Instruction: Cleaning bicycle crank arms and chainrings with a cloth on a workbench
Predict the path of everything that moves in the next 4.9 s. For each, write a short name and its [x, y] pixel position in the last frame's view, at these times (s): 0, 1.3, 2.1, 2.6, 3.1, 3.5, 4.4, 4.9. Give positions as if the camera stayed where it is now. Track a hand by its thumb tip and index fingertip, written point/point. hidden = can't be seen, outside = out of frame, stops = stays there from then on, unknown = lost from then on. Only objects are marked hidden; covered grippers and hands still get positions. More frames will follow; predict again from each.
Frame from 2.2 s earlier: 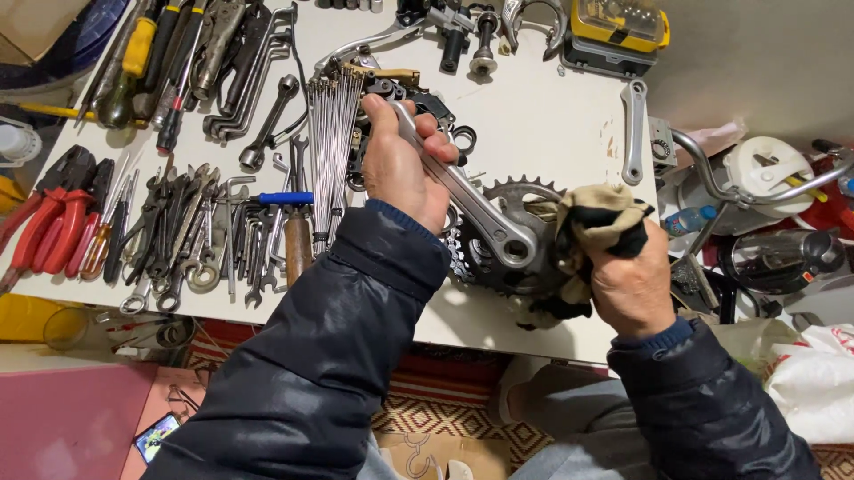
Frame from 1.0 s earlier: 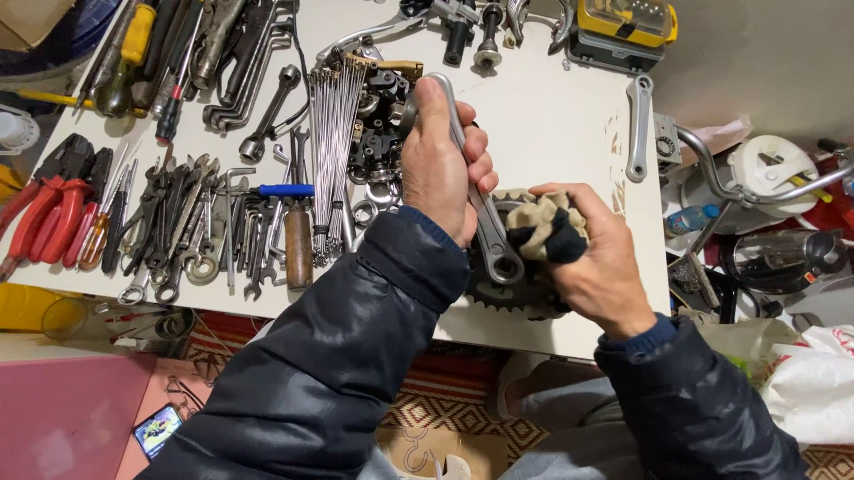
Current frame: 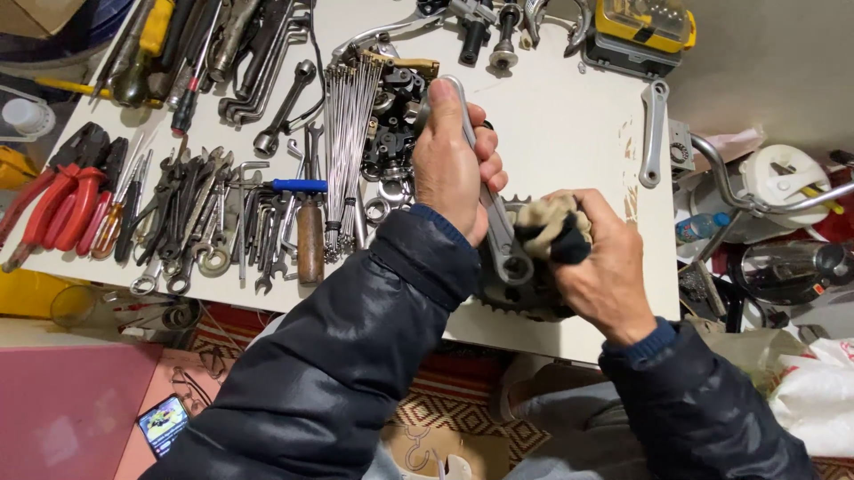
silver crank arm with chainring: [504, 248] [494, 231] [510, 251] [509, 250] [499, 250] [503, 251] [504, 251] [493, 235]
black and beige cloth: [552, 235] [555, 250] [538, 217] [535, 220] [527, 225] [533, 237] [533, 240] [567, 242]
left hand: [437, 86]/[480, 120] [407, 82]/[450, 109] [441, 98]/[482, 128] [437, 95]/[479, 127] [440, 93]/[480, 126] [440, 96]/[479, 127] [442, 96]/[480, 128] [412, 84]/[455, 115]
right hand: [543, 236]/[547, 214] [548, 288]/[542, 230] [541, 237]/[531, 219] [532, 235]/[522, 215] [536, 243]/[520, 229] [533, 233]/[524, 216] [531, 241]/[526, 220] [587, 205]/[590, 188]

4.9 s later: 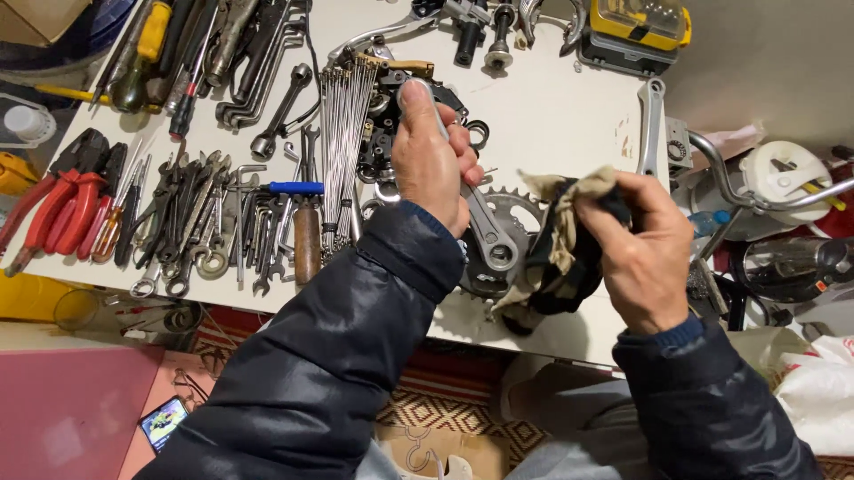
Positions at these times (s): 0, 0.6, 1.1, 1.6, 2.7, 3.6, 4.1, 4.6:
silver crank arm with chainring: [490, 236] [499, 241] [483, 226] [490, 225] [489, 240] [491, 251] stops
black and beige cloth: [563, 243] [532, 243] [566, 258] [558, 251] [574, 267] [558, 267] [551, 266] [546, 268]
left hand: [406, 87]/[450, 118] [421, 94]/[460, 126] [390, 79]/[434, 107] [386, 89]/[430, 114] [413, 86]/[453, 120] [429, 93]/[465, 128] [441, 95]/[479, 133] [434, 96]/[471, 131]
right hand: [582, 205]/[586, 189] [538, 230]/[522, 217] [597, 225]/[597, 209] [569, 227]/[572, 207] [579, 238]/[576, 219] [548, 240]/[550, 225] [543, 247]/[543, 228] [549, 240]/[543, 220]

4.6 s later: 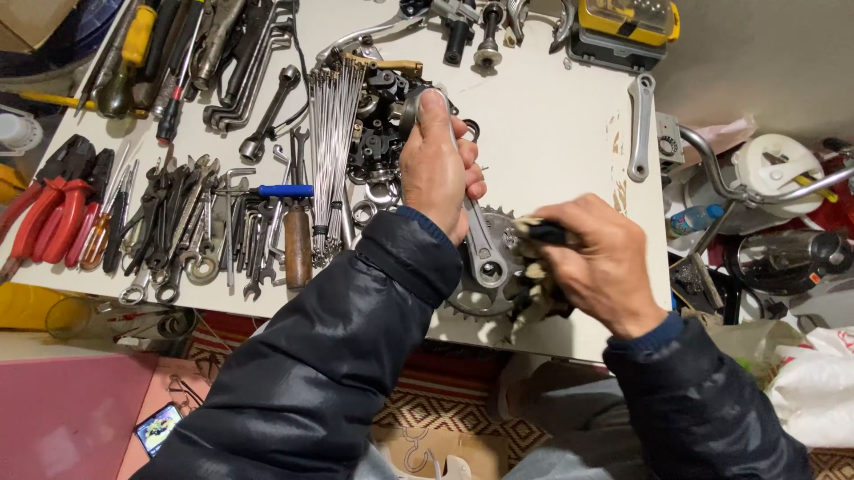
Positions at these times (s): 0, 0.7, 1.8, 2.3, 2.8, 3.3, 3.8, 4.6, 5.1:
silver crank arm with chainring: [483, 251] [478, 226] [485, 233] [486, 226] [485, 230] [478, 228] [470, 225] [465, 219] [463, 218]
black and beige cloth: [539, 264] [539, 254] [534, 224] [541, 229] [556, 230] [537, 237] [523, 240] [521, 255] [520, 255]
left hand: [423, 94]/[461, 128] [386, 81]/[428, 111] [390, 87]/[432, 115] [381, 84]/[426, 113] [385, 86]/[429, 113] [379, 80]/[423, 108] [367, 72]/[414, 102] [356, 76]/[403, 105] [355, 74]/[400, 102]
right hand: [541, 236]/[535, 217] [541, 242]/[539, 227] [524, 243]/[528, 229] [545, 235]/[545, 218] [566, 223]/[569, 209] [546, 230]/[543, 216] [534, 238]/[531, 225] [531, 259]/[527, 246] [532, 262]/[532, 248]

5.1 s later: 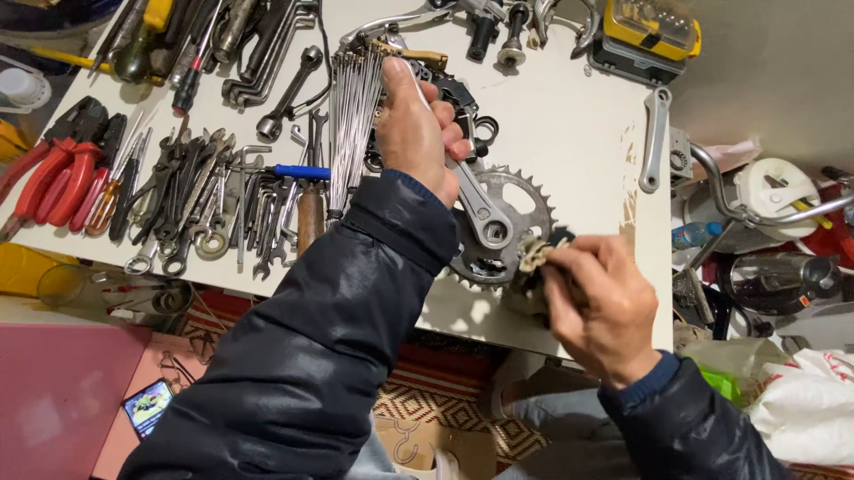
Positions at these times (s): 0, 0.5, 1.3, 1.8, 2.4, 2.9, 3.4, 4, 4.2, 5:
silver crank arm with chainring: [483, 216] [480, 209] [479, 203] [491, 208] [505, 217] [514, 216] [549, 217] [567, 254] [568, 257] [581, 236]
black and beige cloth: [538, 257] [527, 256] [554, 239] [568, 250] [578, 232] [587, 231] [620, 227] [637, 226] [642, 225] [663, 226]
left hand: [388, 63]/[430, 95] [373, 64]/[421, 93] [361, 67]/[410, 92] [378, 78]/[425, 100] [398, 87]/[442, 108] [398, 92]/[443, 110] [445, 68]/[481, 108] [530, 242]/[482, 222] [541, 277]/[489, 246] [554, 249]/[500, 253]
right hand: [549, 265]/[550, 251] [532, 271]/[531, 256] [560, 242]/[563, 227] [584, 218]/[591, 210] [581, 209]/[587, 204] [598, 201]/[605, 196] [617, 208]/[635, 200] [621, 212]/[640, 190] [627, 205]/[648, 183] [633, 221]/[651, 184]

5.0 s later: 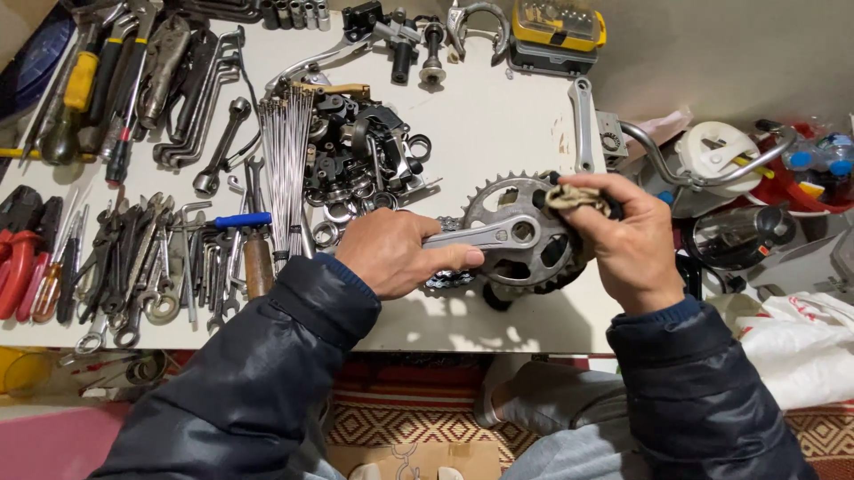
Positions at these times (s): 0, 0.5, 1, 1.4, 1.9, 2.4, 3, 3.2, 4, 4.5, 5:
silver crank arm with chainring: [503, 236] [508, 235] [523, 227] [507, 241] [503, 237] [500, 237] [486, 218] [483, 212] stops
black and beige cloth: [576, 213] [568, 212] [588, 180] [556, 214] [562, 209] [560, 206] [546, 268] [537, 275] [557, 259] [550, 285] [564, 255]
left hand: [477, 253]/[435, 265] [485, 258]/[456, 268] [499, 253]/[452, 272] [489, 257]/[443, 274] [488, 253]/[447, 267] [484, 256]/[445, 267] [473, 236]/[414, 265] [471, 234]/[415, 262] [467, 229]/[410, 256] [467, 229]/[432, 258] [466, 233]/[422, 262]
right hand: [550, 213]/[558, 177] [566, 225]/[559, 199] [594, 176]/[596, 152] [549, 221]/[542, 203] [531, 203]/[552, 190] [527, 203]/[558, 185] [572, 223]/[574, 212] [568, 234]/[563, 228] [631, 209]/[637, 193] [573, 255]/[579, 252] [592, 220]/[591, 221]

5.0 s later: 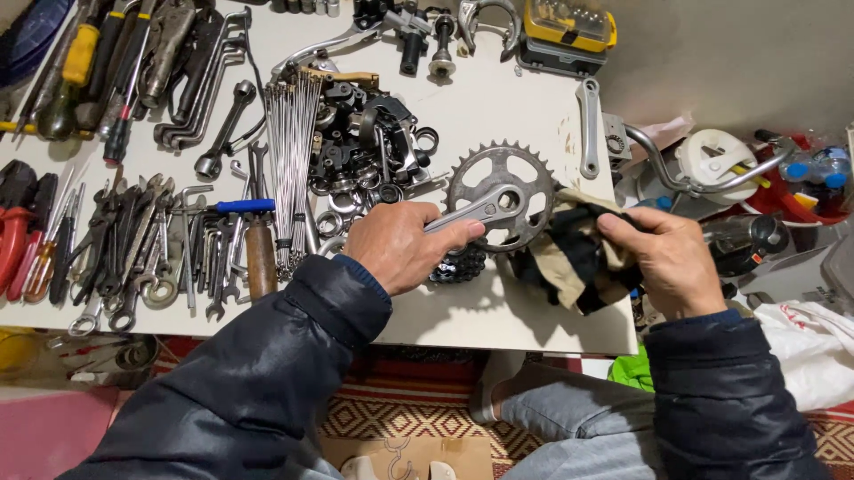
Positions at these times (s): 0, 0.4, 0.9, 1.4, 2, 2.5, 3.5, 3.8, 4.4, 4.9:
silver crank arm with chainring: [490, 207] [494, 210] [493, 212] [504, 229] [524, 240] [531, 241] [510, 233] [520, 240] [518, 226] [510, 238]
black and beige cloth: [571, 253] [577, 238] [586, 230] [547, 222] [564, 216] [572, 222] [579, 243] [542, 272] stops
left hand: [479, 227]/[432, 254] [480, 229]/[433, 258] [481, 231]/[434, 258] [489, 245]/[448, 262] [511, 258]/[462, 265] [516, 261]/[463, 268] [494, 250]/[438, 259] [507, 260]/[454, 261] [504, 247]/[451, 248] [498, 253]/[445, 258]
right hand: [601, 220]/[600, 221] [604, 209]/[599, 211] [638, 180]/[626, 193] [558, 226]/[553, 207] [551, 207]/[564, 196] [557, 208]/[571, 191] [597, 219]/[610, 194] [564, 220]/[554, 218] [566, 226]/[561, 220] [558, 234]/[555, 229]

